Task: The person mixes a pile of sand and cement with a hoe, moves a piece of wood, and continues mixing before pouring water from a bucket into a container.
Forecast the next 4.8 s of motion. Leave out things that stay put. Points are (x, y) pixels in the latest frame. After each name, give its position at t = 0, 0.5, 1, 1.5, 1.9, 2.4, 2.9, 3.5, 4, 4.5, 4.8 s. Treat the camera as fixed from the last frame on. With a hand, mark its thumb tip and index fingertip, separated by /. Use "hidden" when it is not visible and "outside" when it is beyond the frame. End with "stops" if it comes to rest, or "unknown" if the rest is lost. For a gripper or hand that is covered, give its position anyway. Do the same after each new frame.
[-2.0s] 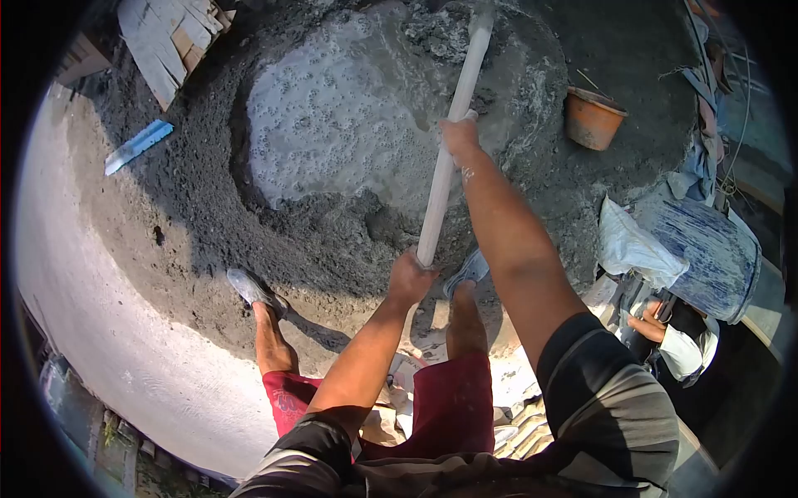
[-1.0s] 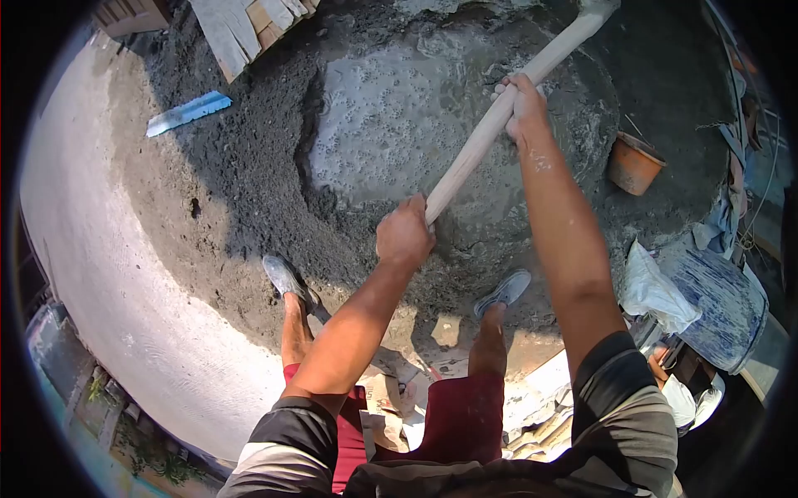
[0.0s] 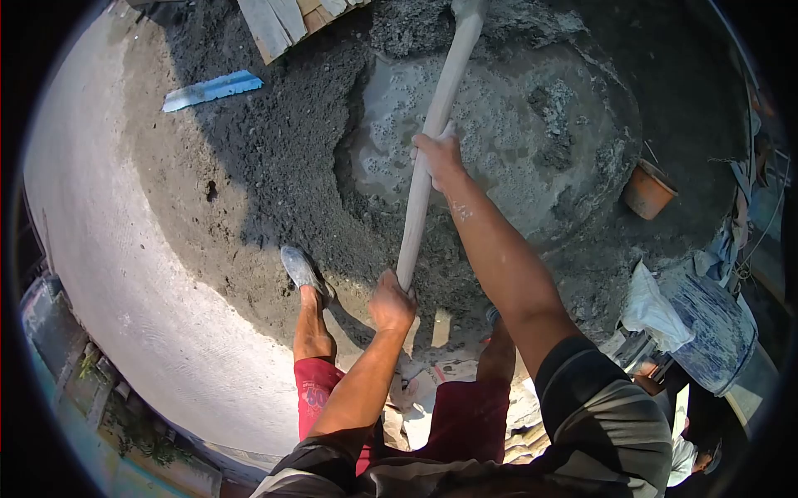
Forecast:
hoe with wooden handle: (435, 124) (577, 144) (585, 179) (582, 201) (634, 203) (596, 216) (554, 221) (622, 226) (588, 232) (540, 237) (587, 252)
left hand: (409, 288)/(396, 281) (482, 291)/(474, 276) (528, 286)/(520, 273) (493, 338)/(490, 322) (583, 291)/(578, 278) (549, 308)/(542, 296) (475, 327)/(470, 321) (547, 326)/(548, 313) (542, 324)/(537, 315) (468, 359)/(467, 352) (499, 360)/(499, 351)
right hand: (415, 139)/(431, 128) (555, 151)/(569, 144) (575, 166)/(582, 167) (556, 227)/(569, 220) (636, 179)/(649, 183) (588, 199)/(596, 203) (536, 223)/(545, 222) (615, 224)/(622, 222) (581, 214)/(583, 217) (520, 249)/(532, 248) (574, 264)/(584, 260)

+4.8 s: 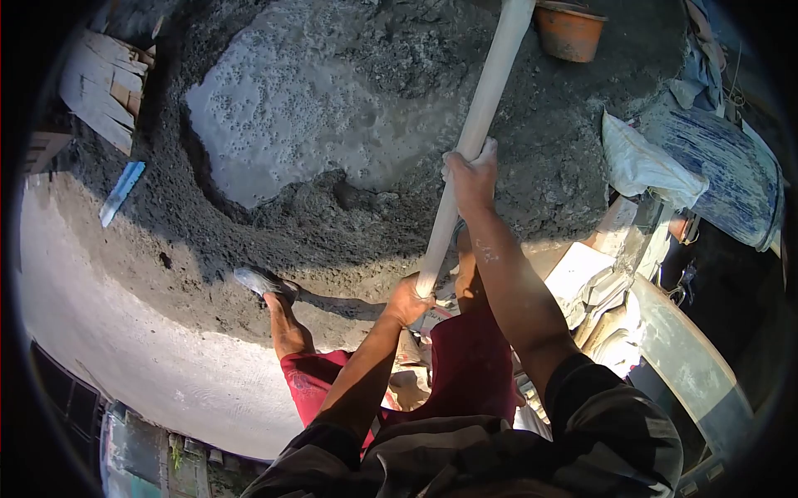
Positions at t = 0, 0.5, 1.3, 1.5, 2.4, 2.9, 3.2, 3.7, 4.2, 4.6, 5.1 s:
hoe with wooden handle: (475, 131) (480, 110) (464, 147) (524, 112) (477, 84) (457, 11) (448, 23) (440, 44) (428, 73) (439, 95) (424, 5)
left hand: (433, 299)/(431, 288) (463, 245)/(450, 230) (409, 328)/(407, 315) (453, 287)/(450, 268) (425, 293)/(421, 276) (468, 124)/(454, 113) (466, 149)/(452, 140) (465, 190)/(454, 180) (426, 220)/(415, 207) (415, 251)/(403, 236) (421, 171)/(409, 152)
right hand: (448, 155)/(467, 143) (469, 91)/(474, 93) (425, 196)/(439, 185) (503, 119)/(512, 118) (438, 137)/(453, 126) (438, 1)/outside (435, 25)/(461, 15) (427, 59)/(466, 37) (410, 96)/(442, 84) (409, 131)/(439, 116) (401, 16)/(426, 5)

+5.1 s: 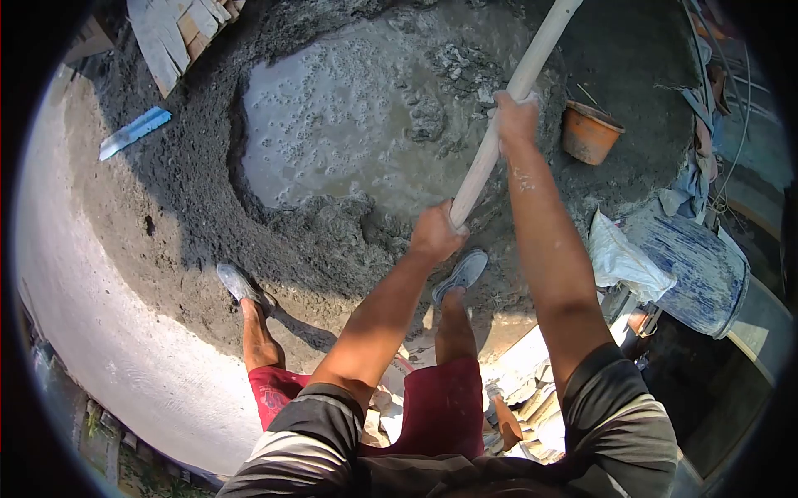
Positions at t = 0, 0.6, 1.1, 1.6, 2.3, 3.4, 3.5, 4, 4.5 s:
hoe with wooden handle: (516, 95) (468, 93) (456, 151) (488, 137) (429, 104) (435, 170) (449, 176) (338, 70) (290, 111)
left hand: (463, 229)/(456, 209) (464, 233)/(451, 224) (423, 289)/(409, 272) (405, 285)/(396, 271) (436, 253)/(421, 236) (350, 326)/(341, 316) (348, 330)/(340, 319) (270, 243)/(267, 225) (292, 291)/(281, 274)
right hand: (496, 95)/(513, 92) (452, 108)/(480, 102) (431, 174)/(448, 167) (443, 174)/(465, 165) (412, 119)/(439, 112) (380, 224)/(390, 217) (386, 232)/(391, 225) (298, 70)/(301, 74) (252, 126)/(260, 129)

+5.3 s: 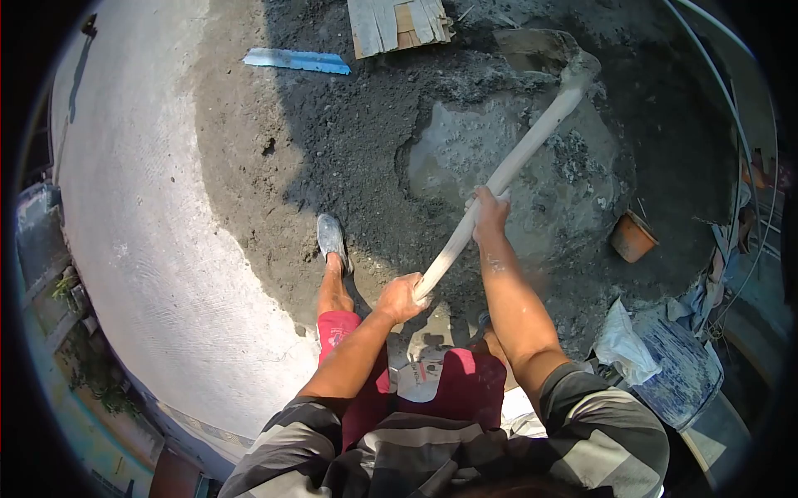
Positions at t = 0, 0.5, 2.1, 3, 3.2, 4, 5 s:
hoe with wooden handle: (512, 164) (514, 255) (512, 209) stops
left hand: (425, 301)/(419, 288) (471, 380)/(462, 364) (106, 270)/(110, 264) (48, 165)/(52, 167) unknown
right hand: (478, 188)/(488, 184) (499, 260)/(505, 260) (382, 405)/(376, 402) (353, 125)/(356, 132) (387, 63)/(393, 74) outside unknown

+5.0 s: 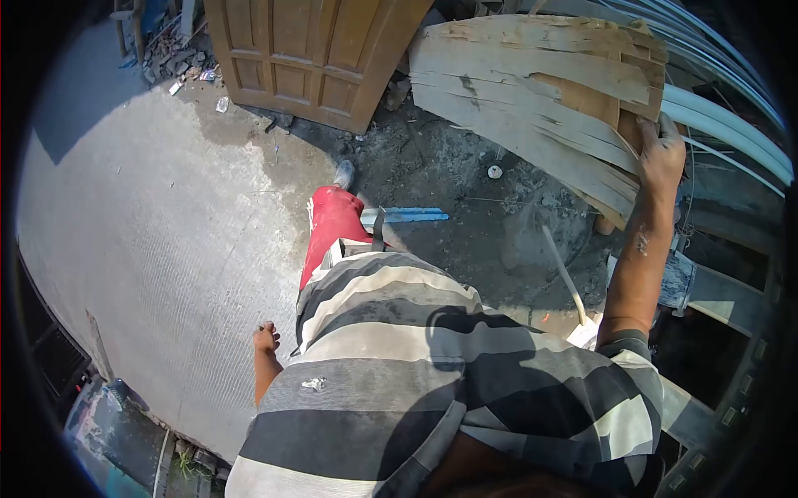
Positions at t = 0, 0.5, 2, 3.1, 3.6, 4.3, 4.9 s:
splintered plywood sheet: (549, 100) (511, 123) hidden hidden hidden hidden hidden
left hand: (269, 324)/(269, 326) (163, 288)/(165, 286) (122, 239)/(129, 242) unknown

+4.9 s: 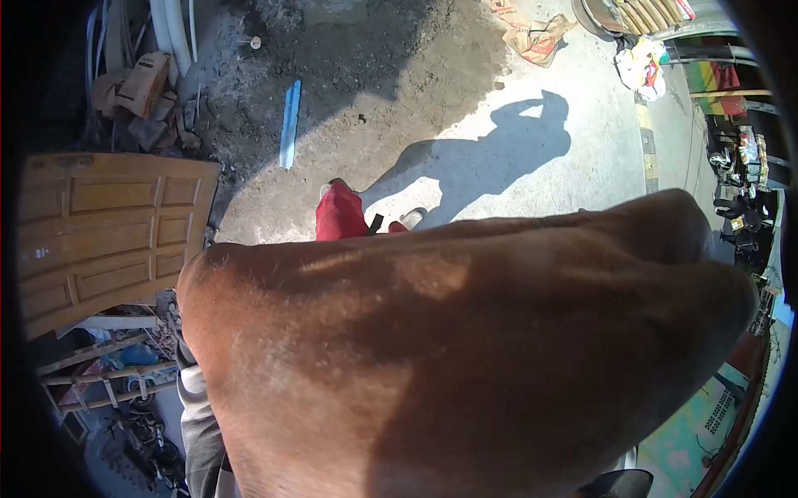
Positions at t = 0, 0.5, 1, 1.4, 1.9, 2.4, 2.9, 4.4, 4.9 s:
right hand: (563, 223)/(561, 221) (454, 178)/(453, 182) (490, 112)/(489, 120) (503, 17)/(505, 22) (404, 43)/(405, 47) (409, 46)/(410, 54) (401, 19)/(405, 28) outside outside

